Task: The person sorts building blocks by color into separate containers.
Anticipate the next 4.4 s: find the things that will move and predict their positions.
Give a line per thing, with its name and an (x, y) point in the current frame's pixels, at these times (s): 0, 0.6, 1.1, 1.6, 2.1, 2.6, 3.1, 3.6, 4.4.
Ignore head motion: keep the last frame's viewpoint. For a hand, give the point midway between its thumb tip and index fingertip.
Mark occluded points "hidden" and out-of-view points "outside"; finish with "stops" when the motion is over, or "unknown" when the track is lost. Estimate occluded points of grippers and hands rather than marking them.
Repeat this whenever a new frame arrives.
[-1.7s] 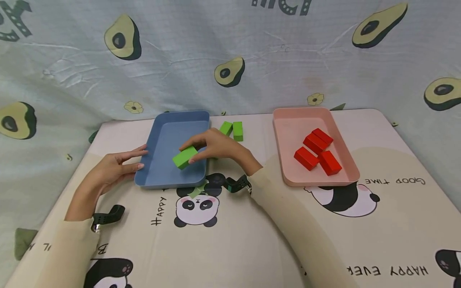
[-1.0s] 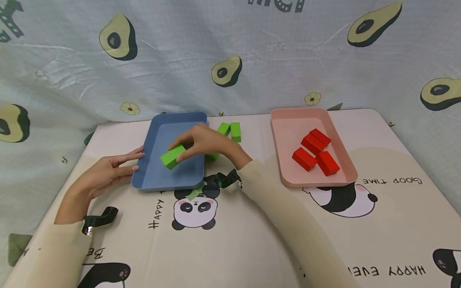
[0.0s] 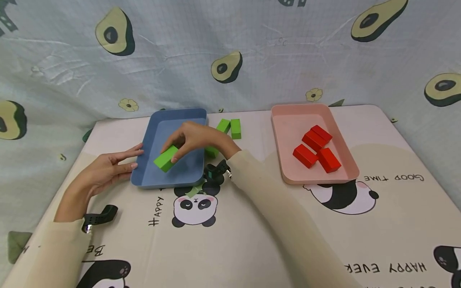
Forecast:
green block: (166, 158) (161, 158) (161, 162) (161, 164) (162, 166) (159, 165) (161, 170) stops
right hand: (165, 158) (159, 156) (159, 160) (157, 163) (157, 165) (153, 165) (155, 170) (162, 152) (211, 128)

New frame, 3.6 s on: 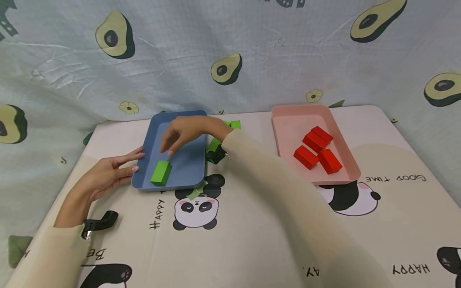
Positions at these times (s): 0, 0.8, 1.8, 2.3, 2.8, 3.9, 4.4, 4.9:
green block: (236, 125) (236, 125) (236, 125) (240, 132) (239, 132) (236, 130) (238, 133) (236, 135)
right hand: (162, 154) (211, 130) (227, 125) (234, 129) (236, 134) (231, 132) (233, 135) (232, 138)

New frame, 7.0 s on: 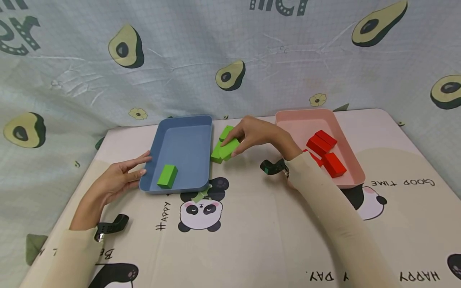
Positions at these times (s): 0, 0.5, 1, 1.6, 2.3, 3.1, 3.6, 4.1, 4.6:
green block: (229, 149) (221, 149) (214, 151) (206, 154) (196, 155) (187, 156) (184, 158) (180, 158) (178, 157)
right hand: (225, 152) (217, 153) (210, 154) (202, 157) (192, 158) (183, 159) (179, 160) (175, 160) (173, 158)

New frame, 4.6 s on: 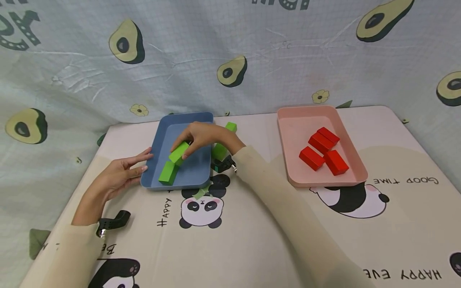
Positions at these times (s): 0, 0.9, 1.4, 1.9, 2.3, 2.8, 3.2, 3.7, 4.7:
green block: (179, 154) (173, 145) (173, 147) (177, 153) stops
right hand: (174, 155) (165, 147) (166, 149) (175, 140) (192, 127) (207, 119) (216, 123) (223, 127) (225, 129)

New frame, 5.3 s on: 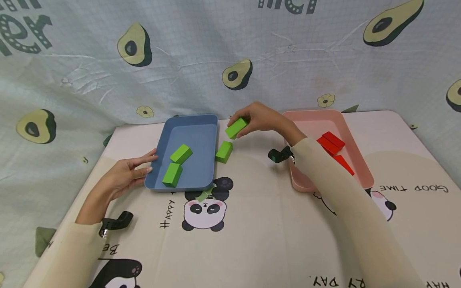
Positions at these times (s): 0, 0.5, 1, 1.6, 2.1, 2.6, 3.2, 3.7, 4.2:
green block: (236, 128) (235, 133) (231, 136) (232, 141) (232, 145) (230, 146) (228, 148) (223, 147) (217, 151)
right hand: (230, 133) (229, 137) (226, 140) (227, 145) (227, 148) (225, 149) (223, 151) (219, 151) (212, 154)

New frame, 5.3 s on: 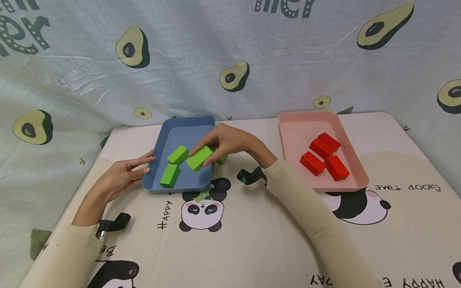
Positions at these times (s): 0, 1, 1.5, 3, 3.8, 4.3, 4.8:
green block: (200, 158) (194, 160) (193, 162) (186, 165) (186, 168) (187, 168) (190, 170)
right hand: (195, 161) (190, 163) (189, 165) (181, 166) (182, 168) (183, 167) (185, 165)

